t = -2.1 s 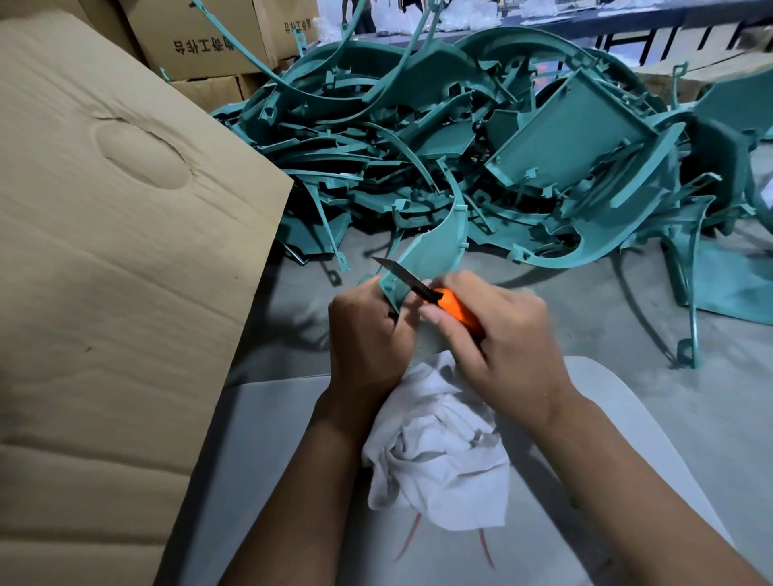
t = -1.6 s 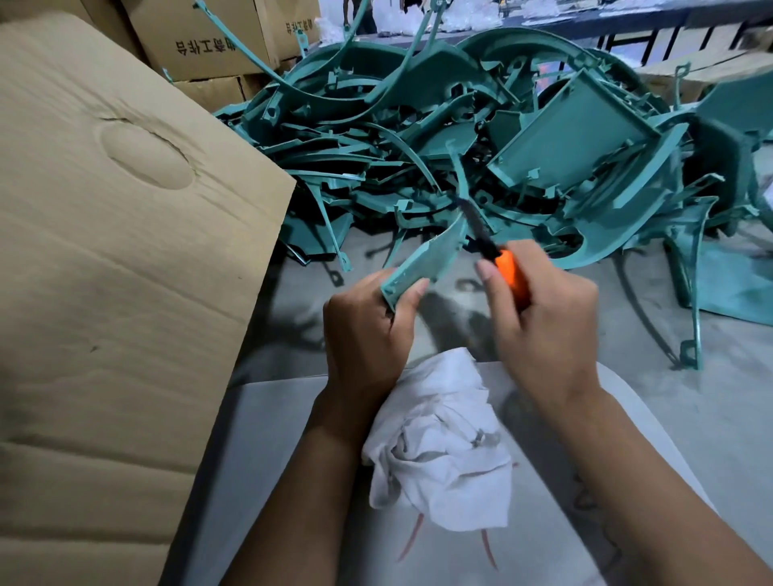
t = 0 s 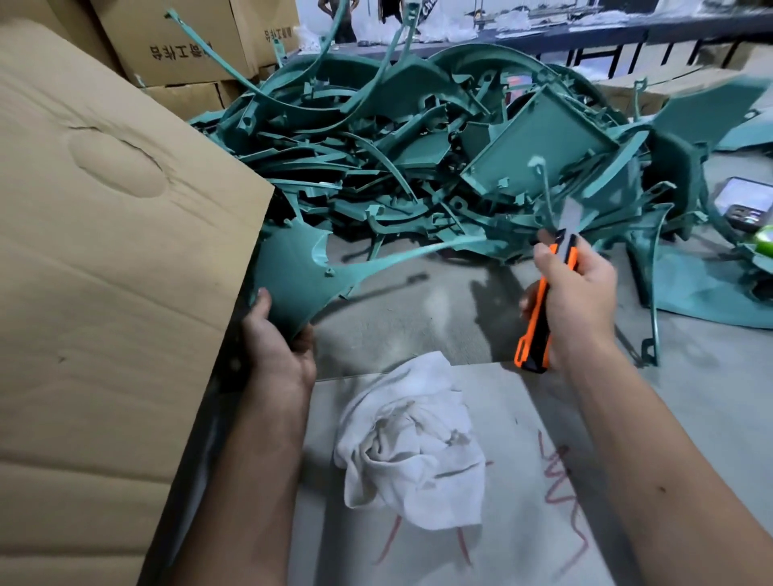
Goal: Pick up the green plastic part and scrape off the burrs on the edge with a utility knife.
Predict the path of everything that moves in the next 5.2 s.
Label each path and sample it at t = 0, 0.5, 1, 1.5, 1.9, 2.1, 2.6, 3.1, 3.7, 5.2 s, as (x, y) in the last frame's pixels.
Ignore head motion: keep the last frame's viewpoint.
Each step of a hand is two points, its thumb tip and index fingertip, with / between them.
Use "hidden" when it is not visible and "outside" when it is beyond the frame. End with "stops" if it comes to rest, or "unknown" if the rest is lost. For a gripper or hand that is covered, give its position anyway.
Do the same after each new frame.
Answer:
green curved plastic part: (302, 272) (334, 286) (373, 304) (374, 222) (366, 243) (384, 254) (363, 240) (376, 250) (386, 252) (375, 264)
orange utility knife: (550, 290) (514, 288) (472, 305) (494, 289) (453, 323) (481, 302) (447, 317) (513, 272) (460, 301) (459, 295)
right hand: (538, 247)/(536, 249) (487, 260)/(491, 263) (423, 299)/(447, 289) (455, 276)/(470, 283) (418, 330)/(435, 319) (431, 303)/(473, 312) (427, 310)/(450, 329) (495, 255)/(509, 292) (444, 289)/(458, 310) (441, 284)/(459, 309)

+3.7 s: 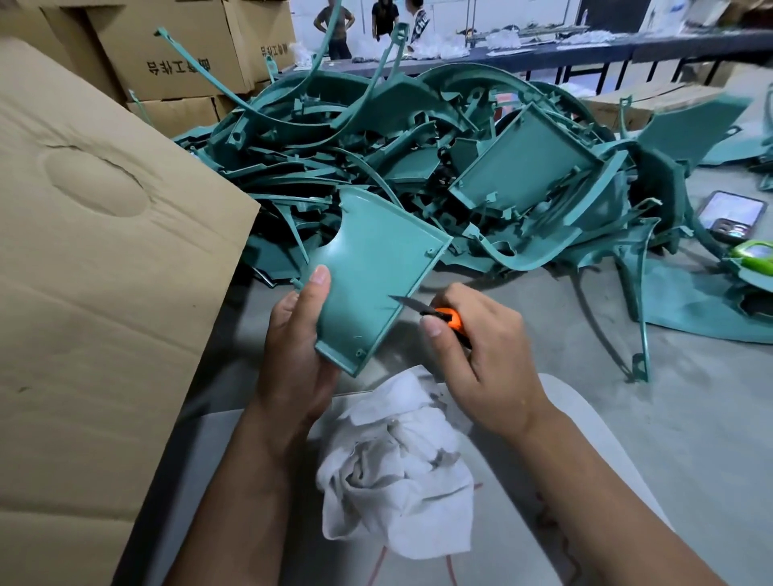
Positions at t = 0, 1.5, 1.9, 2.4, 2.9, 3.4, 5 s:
green curved plastic part: (372, 268) (361, 280) (351, 277) (358, 281) (353, 282) (351, 280) (361, 353)
orange utility knife: (447, 318) (447, 312) (468, 306) (474, 284) (438, 303) (495, 277) (446, 304)
left hand: (323, 275)/(364, 280) (317, 280)/(359, 280) (307, 279)/(345, 287) (315, 280)/(353, 291) (316, 279)/(356, 280) (315, 290)/(340, 294) (334, 324)/(354, 312)
right hand: (431, 306)/(446, 327) (427, 301)/(446, 327) (452, 289)/(462, 315) (472, 282)/(455, 278) (424, 300)/(433, 292) (481, 271)/(492, 267) (455, 281)/(454, 316)

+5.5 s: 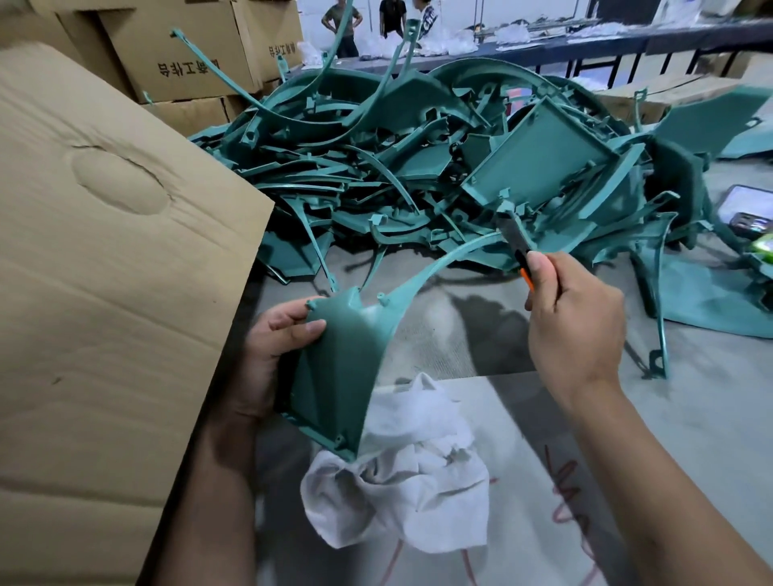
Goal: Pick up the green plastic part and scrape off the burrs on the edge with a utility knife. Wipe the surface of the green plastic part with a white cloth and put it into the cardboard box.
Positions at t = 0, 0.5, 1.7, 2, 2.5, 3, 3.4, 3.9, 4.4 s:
green curved plastic part: (344, 356) (317, 305) (386, 302) (392, 304) (375, 286) (388, 291) (427, 338) (381, 271) (378, 292)
orange utility knife: (525, 266) (491, 342) (562, 349) stops
white cloth: (405, 474) (405, 474) (462, 274) (455, 295) (454, 290) (453, 297) (495, 270) (502, 273) (565, 265)
left hand: (323, 328)/(348, 307) (285, 288)/(298, 289) (355, 282)/(349, 287) (359, 282)/(349, 293) (334, 276)/(324, 282) (364, 273)/(352, 281) (412, 305)/(392, 299) (414, 297)/(402, 270) (389, 337)/(378, 284)
right hand: (542, 250)/(533, 292) (421, 347)/(436, 317) (437, 314)/(442, 276) (426, 326)/(426, 304) (425, 323)/(427, 292) (452, 318)/(453, 318) (469, 277)/(474, 277) (480, 264)/(475, 248) (560, 243)/(542, 252)

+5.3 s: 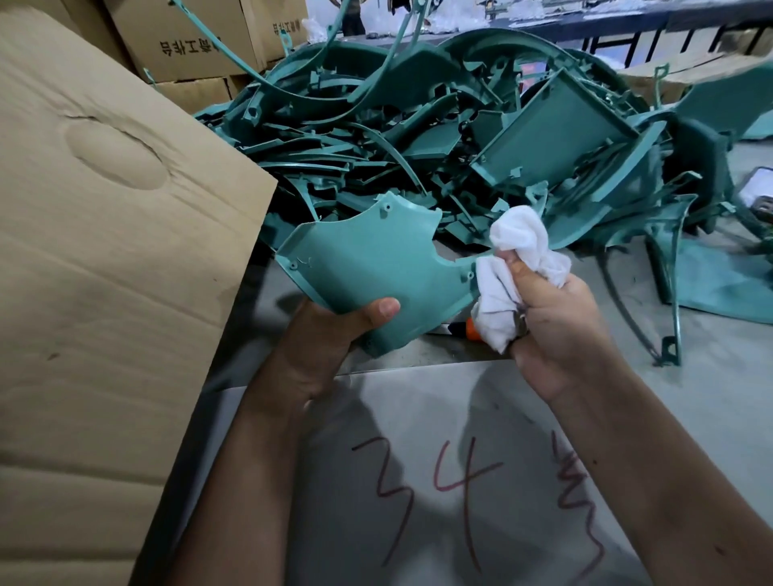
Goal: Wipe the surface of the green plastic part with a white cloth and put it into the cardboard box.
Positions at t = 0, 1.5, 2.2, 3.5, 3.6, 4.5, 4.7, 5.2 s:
green curved plastic part: (380, 266) (414, 262) (379, 282) (351, 265) (344, 267) (336, 268) (307, 255) (282, 263)
white cloth: (513, 268) (447, 327) (418, 306) (432, 324) (459, 309) (445, 393) (458, 386) (466, 386)
left hand: (396, 309)/(393, 262) (387, 272)/(406, 282) (359, 270)/(382, 283) (322, 277)/(348, 286) (320, 275)/(344, 292) (318, 289)/(332, 301) (323, 282)/(329, 297) (328, 288)/(341, 281)
right hand: (500, 251)/(504, 266) (398, 333)/(393, 344) (455, 256)/(380, 271) (405, 315)/(417, 349) (445, 277)/(436, 313) (424, 391)/(427, 403) (432, 371)/(431, 394) (433, 365)/(435, 361)

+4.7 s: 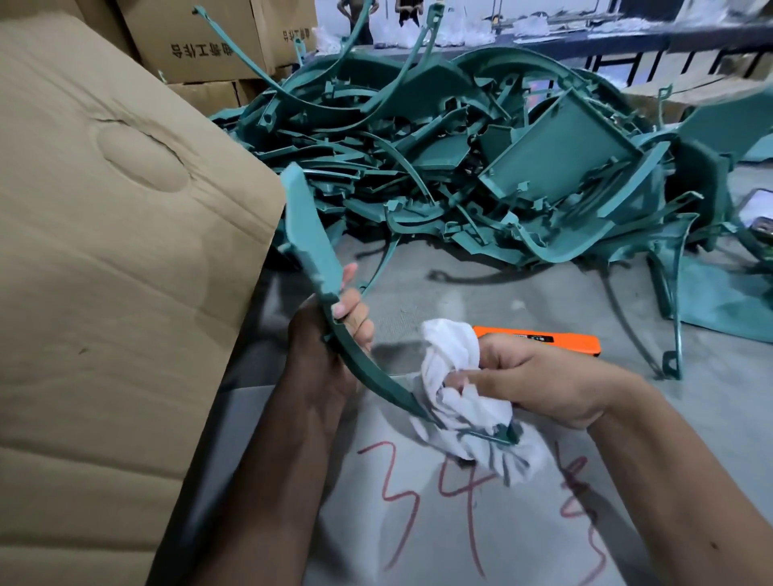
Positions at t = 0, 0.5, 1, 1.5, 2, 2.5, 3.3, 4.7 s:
green curved plastic part: (318, 260) (294, 266) (399, 308) (415, 329) (434, 343) (461, 412) (426, 346) (427, 266)
white cloth: (465, 393) (474, 394) (482, 291) (490, 316) (506, 273) (474, 313) (516, 277) (448, 348)
left hand: (332, 287)/(338, 302) (337, 293)/(350, 286) (378, 301)/(386, 307) (422, 332)/(413, 312) (411, 347)/(429, 319) (460, 398)/(464, 358) (418, 339)/(420, 316) (404, 274)/(415, 268)
right hand: (439, 377)/(439, 400) (441, 371)/(444, 368) (475, 279)/(478, 312) (460, 315)/(456, 320) (489, 271)/(464, 300) (463, 332)/(442, 328) (493, 282)/(498, 315) (484, 289)/(464, 355)

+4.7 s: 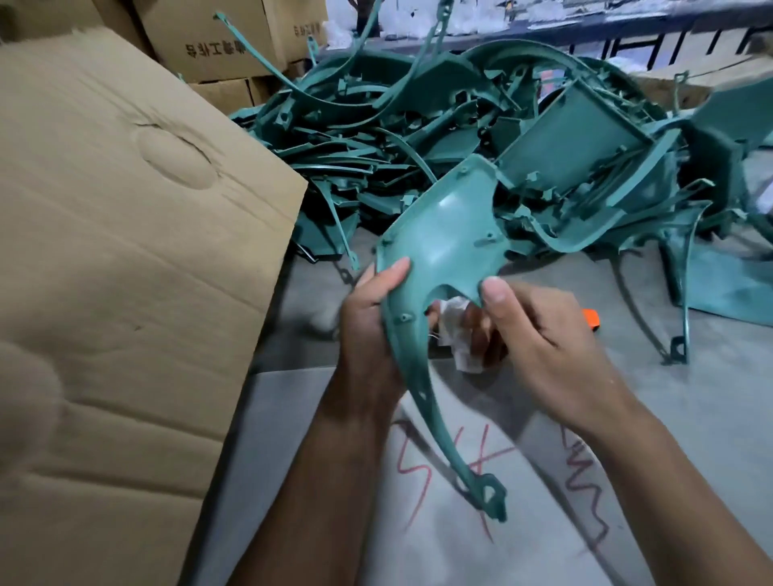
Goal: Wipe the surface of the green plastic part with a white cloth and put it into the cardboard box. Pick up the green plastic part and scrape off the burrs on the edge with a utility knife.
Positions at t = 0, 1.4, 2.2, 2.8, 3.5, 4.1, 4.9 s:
orange utility knife: (589, 318) (589, 318) (589, 318) (589, 318) (589, 318) (501, 314) (462, 363)
white cloth: (459, 332) (459, 332) (459, 332) (459, 332) (471, 295) (454, 410) (454, 410)
green curved plastic part: (322, 181) (303, 201) (336, 199) (371, 259) (371, 281) (368, 284) (382, 272)
left hand: (416, 261)/(426, 256) (272, 189)/(259, 185) (361, 247)/(357, 238) (356, 252)/(347, 253) (362, 284)/(369, 271) (363, 286)/(377, 287) (369, 272)/(388, 269)
right hand: (491, 273)/(473, 336) (230, 109)/(235, 150) (386, 275)/(385, 290) (405, 363)/(424, 374) (487, 292)/(480, 277) (501, 326)/(504, 308) (453, 391)/(450, 390)

